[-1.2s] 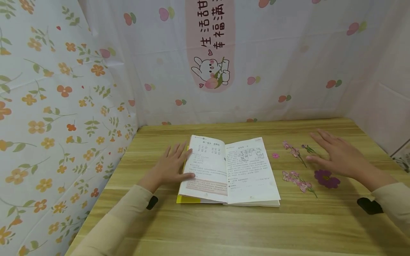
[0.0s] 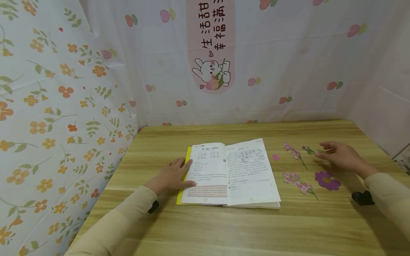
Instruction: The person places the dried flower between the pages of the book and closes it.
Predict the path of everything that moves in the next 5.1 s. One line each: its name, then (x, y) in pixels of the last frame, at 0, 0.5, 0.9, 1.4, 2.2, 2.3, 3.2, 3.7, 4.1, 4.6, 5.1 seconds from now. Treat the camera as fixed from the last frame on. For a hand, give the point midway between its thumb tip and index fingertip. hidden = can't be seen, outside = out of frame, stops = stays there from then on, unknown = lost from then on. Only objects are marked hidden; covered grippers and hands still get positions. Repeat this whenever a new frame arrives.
green dried sprig with small purple buds: (309, 151) (309, 151) (309, 151) (309, 150) (311, 149) (311, 148) (286, 143) (260, 146) (245, 152) (235, 161) (231, 166)
right hand: (322, 149) (315, 151) (314, 151) (314, 152) (318, 148) (318, 147) (290, 141) (267, 146) (253, 154) (243, 163) (238, 167)

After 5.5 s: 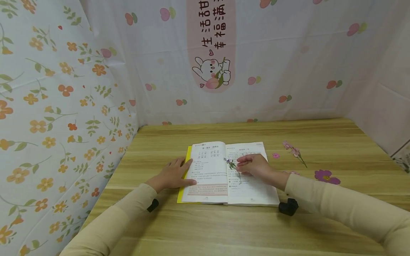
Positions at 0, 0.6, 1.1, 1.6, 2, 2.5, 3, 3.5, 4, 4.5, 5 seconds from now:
right hand: (239, 165) (253, 150) (258, 144) (258, 148) (258, 149) (257, 135) (256, 132) (233, 159) (219, 177) (217, 186) (214, 189)

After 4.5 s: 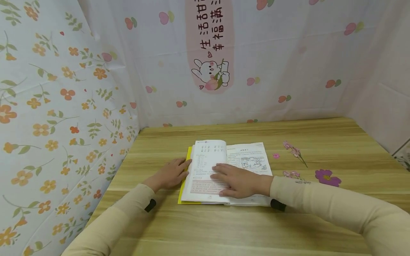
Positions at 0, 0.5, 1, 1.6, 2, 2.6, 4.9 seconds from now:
large purple pressed flower: (328, 178) (328, 178) (328, 178) (328, 178) (328, 178) (328, 178) (301, 159)
right hand: (217, 186) (214, 189) (214, 189) (247, 173) (293, 156) (339, 164) (307, 158)

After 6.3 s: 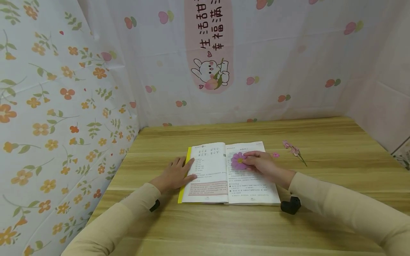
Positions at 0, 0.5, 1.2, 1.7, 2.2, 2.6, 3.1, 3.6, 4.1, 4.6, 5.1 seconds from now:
large purple pressed flower: (240, 161) (237, 165) (234, 167) stops
right hand: (245, 159) (241, 162) (241, 164) (254, 154) (254, 149) (256, 150) (257, 150) (255, 146) (258, 134) (264, 131) (249, 155)

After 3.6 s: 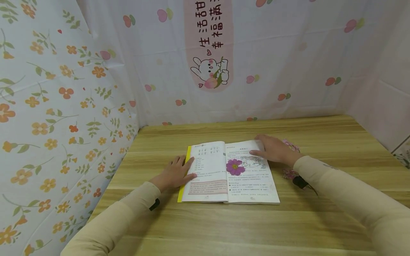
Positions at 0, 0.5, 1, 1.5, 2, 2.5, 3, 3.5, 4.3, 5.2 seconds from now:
right hand: (255, 145) (258, 132) (263, 130) (248, 154) (232, 162) (222, 169) (218, 180) (215, 185) (213, 187) (226, 173)

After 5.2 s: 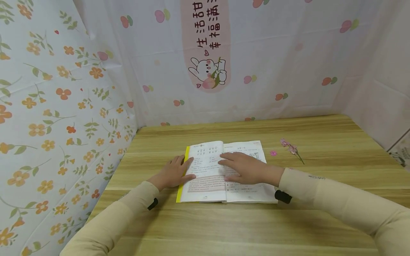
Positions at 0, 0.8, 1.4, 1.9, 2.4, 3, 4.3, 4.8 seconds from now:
slender pink dried flower sprig: (291, 149) (291, 149) (291, 149) (292, 148) (292, 148) (292, 148) (263, 147) (247, 154)
right hand: (224, 172) (284, 141) (300, 145) (297, 148) (296, 148) (297, 149) (270, 145) (254, 151)

